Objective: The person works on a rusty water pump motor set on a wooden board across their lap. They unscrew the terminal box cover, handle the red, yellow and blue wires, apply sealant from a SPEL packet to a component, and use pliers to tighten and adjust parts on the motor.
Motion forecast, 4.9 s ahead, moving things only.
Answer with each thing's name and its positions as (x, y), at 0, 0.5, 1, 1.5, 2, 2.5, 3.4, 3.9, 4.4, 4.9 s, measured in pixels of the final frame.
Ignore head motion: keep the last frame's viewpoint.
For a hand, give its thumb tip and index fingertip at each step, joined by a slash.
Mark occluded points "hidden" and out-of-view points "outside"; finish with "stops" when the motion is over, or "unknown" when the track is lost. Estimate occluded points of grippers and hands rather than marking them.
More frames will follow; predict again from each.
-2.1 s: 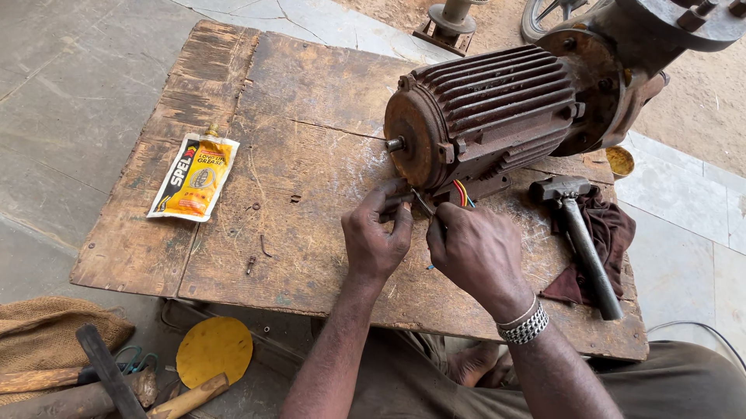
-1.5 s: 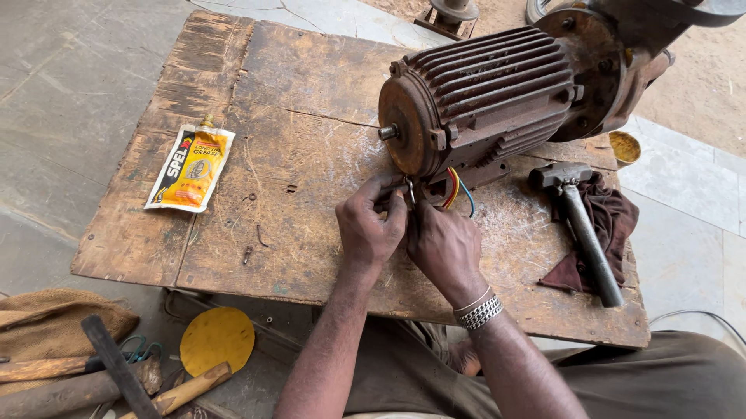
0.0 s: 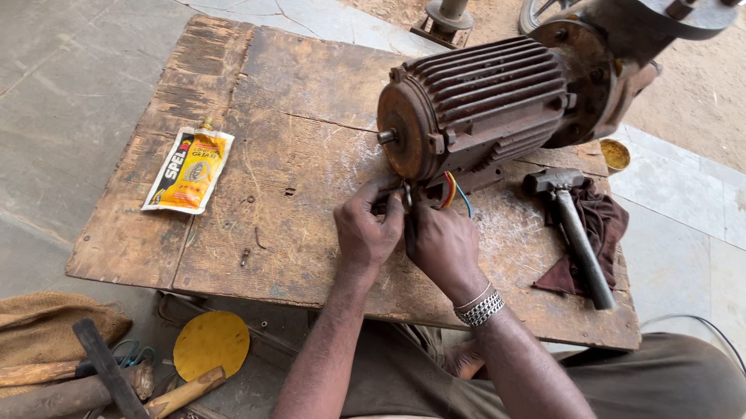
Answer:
small metal spanner: (409, 200) (417, 200) (413, 199) (411, 213) (414, 193) (407, 202) (412, 188) (406, 194) (416, 195) (407, 182)
right hand: (410, 217)/(418, 223) (422, 210)/(433, 218) (418, 212)/(424, 217) (417, 227)/(426, 238) (419, 199)/(429, 207) (410, 226)/(416, 215) (416, 191)/(429, 198) (415, 226)/(421, 193) (421, 202)/(431, 212) (411, 187)/(425, 192)

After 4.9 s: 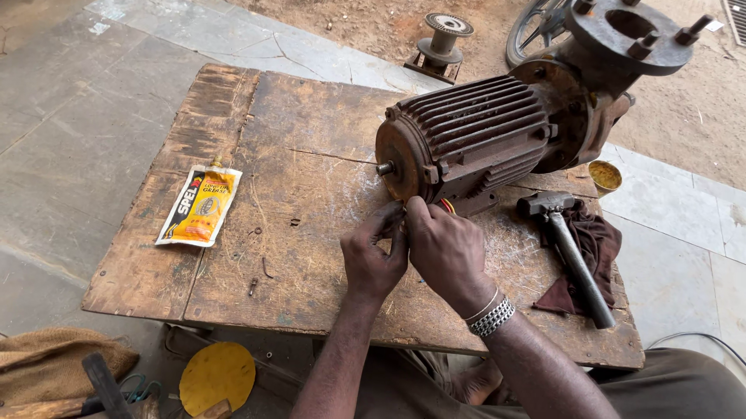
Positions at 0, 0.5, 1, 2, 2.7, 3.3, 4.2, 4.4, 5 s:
small metal spanner: (406, 209) (413, 218) (417, 225) (417, 232) (410, 238) (422, 222) (404, 230) (396, 228) (417, 224)
right hand: (410, 214)/(423, 218) (415, 224)/(431, 225) (420, 238)/(432, 241) (422, 248)/(429, 247) (410, 257)/(422, 264) (434, 227)/(443, 236) (409, 251)/(419, 260) (400, 255)/(414, 264) (422, 232)/(438, 249)

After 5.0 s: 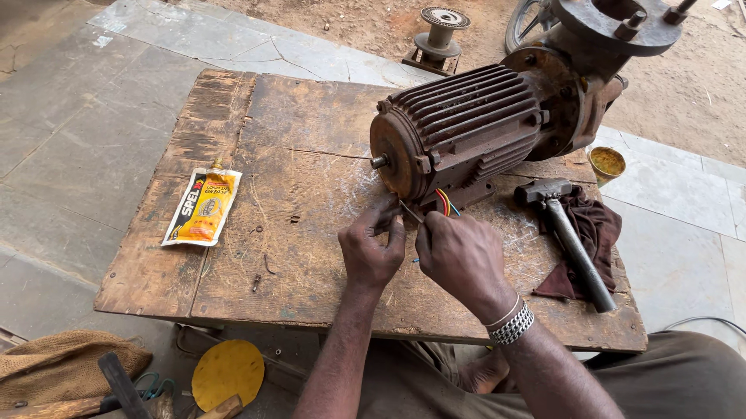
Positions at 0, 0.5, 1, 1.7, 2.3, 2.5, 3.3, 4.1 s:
small metal spanner: (416, 216) (402, 208) (401, 213) (407, 238) (390, 85) (386, 97) (373, 113) (364, 103)
left hand: (396, 219)/(390, 193) (395, 217)/(389, 194) (385, 213)/(384, 195) (396, 221)/(399, 222) (436, 122)/(389, 118) (420, 126)/(389, 123) (407, 133)/(383, 132) (395, 132)/(372, 131)
right hand: (421, 224)/(437, 240) (417, 215)/(433, 237) (417, 230)/(424, 245) (412, 242)/(411, 226) (378, 46)/(389, 71) (362, 68)/(379, 91) (361, 102)/(354, 100) (344, 68)/(351, 88)

